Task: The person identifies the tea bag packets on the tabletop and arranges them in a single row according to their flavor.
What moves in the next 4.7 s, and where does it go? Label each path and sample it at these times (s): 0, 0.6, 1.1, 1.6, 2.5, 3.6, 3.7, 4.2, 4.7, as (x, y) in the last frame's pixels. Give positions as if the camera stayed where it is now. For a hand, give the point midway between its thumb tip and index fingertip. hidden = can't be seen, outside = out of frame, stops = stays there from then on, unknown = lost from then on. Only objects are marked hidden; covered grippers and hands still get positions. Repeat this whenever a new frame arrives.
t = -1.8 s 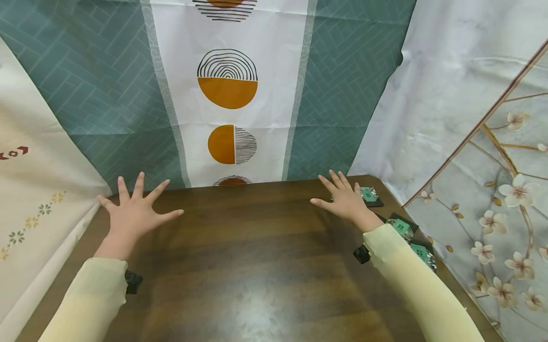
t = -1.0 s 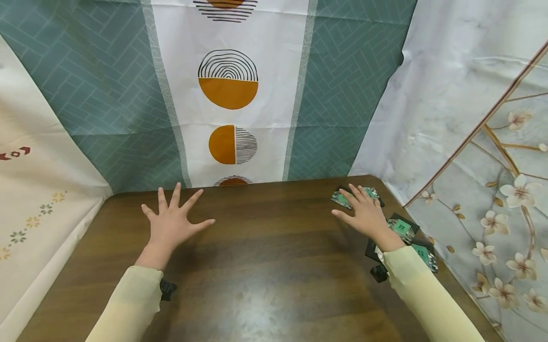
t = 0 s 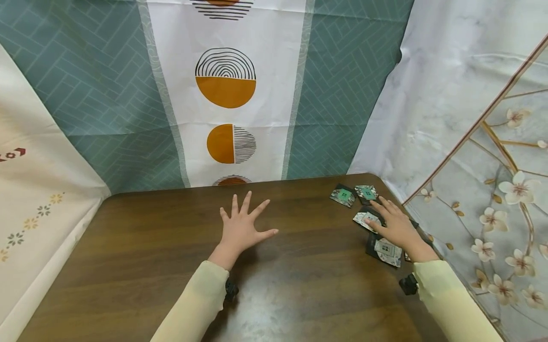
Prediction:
white and black tea bag packet: (384, 250) (384, 250) (384, 250) (384, 250) (388, 247) (387, 247) (385, 246) (375, 244) (358, 243)
left hand: (270, 215) (319, 225) (354, 233) (374, 250) (381, 262) (378, 266) (377, 265) (366, 261) (345, 257)
right hand: (366, 211) (381, 217) (388, 220) (390, 222) (389, 224) stops

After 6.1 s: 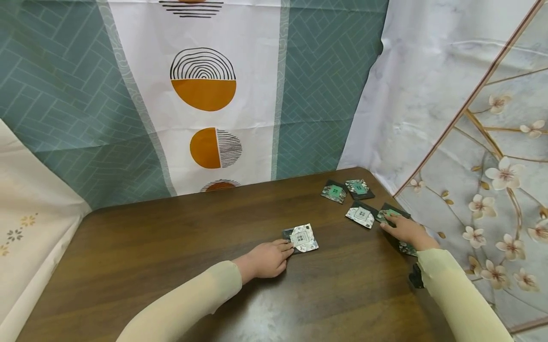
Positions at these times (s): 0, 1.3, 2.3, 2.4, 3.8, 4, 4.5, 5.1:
white and black tea bag packet: (301, 238) (227, 234) (175, 241) (167, 241) (139, 242) stops
left hand: (288, 255) (221, 258) (180, 266) (175, 267) (148, 263) stops
right hand: (382, 221) (381, 220) (381, 221) (381, 221) (382, 220) (383, 220) (370, 217) (354, 224)

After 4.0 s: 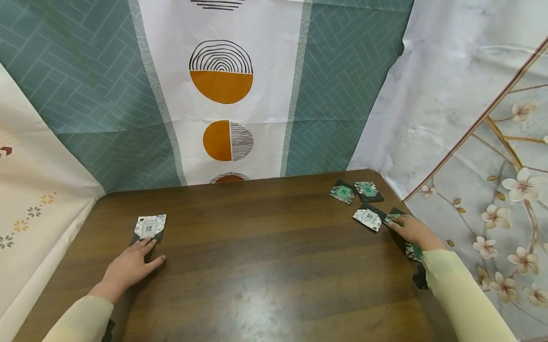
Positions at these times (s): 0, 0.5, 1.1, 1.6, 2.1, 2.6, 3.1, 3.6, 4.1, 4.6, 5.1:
white and black tea bag packet: (370, 218) (370, 218) (370, 216) (369, 215) (361, 219) (347, 220) (330, 218) (309, 217) (289, 218) (267, 218) (245, 220)
right hand: (391, 223) (379, 219) (362, 225) (361, 226) (354, 232) (341, 236) (324, 235) (304, 233) (285, 233) (262, 234) (240, 236)

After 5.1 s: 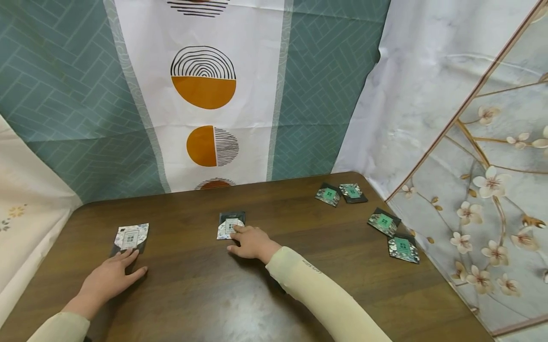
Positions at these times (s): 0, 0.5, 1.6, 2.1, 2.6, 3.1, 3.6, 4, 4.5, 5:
white and black tea bag packet: (231, 225) (211, 229) (178, 233) (174, 234) stops
right hand: (226, 242) (206, 245) (171, 252) (166, 253) (166, 253) (164, 253) (164, 237) (188, 227) (253, 223) (323, 225)

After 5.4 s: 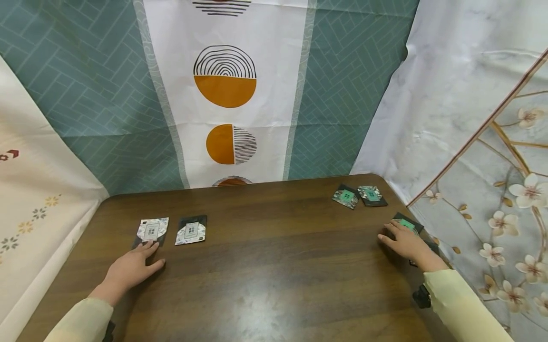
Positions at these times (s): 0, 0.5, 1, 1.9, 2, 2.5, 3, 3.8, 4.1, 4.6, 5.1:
green and black tea bag packet: (406, 227) (403, 226) (389, 225) (349, 227) (344, 227) (317, 228) (295, 227) (271, 226) (263, 226) (253, 226) (243, 225)
right hand: (380, 231) (392, 232) (380, 235) (342, 243) (337, 243) (312, 244) (291, 243) (266, 242) (258, 242) (247, 241) (237, 240)

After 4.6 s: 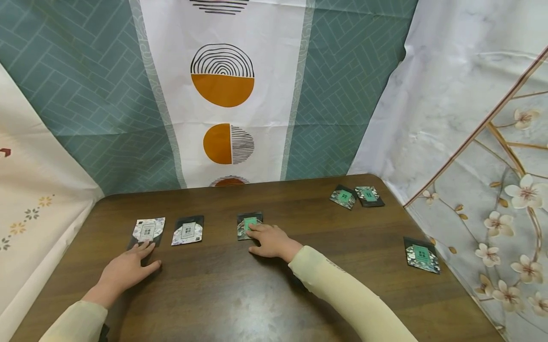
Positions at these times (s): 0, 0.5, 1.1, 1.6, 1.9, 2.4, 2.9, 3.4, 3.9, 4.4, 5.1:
green and black tea bag packet: (250, 226) (240, 225) (229, 226) stops
right hand: (244, 241) (234, 241) (223, 242) (220, 241) (220, 241) (220, 240) (226, 234) (271, 217) (322, 204) (335, 204) (334, 207)

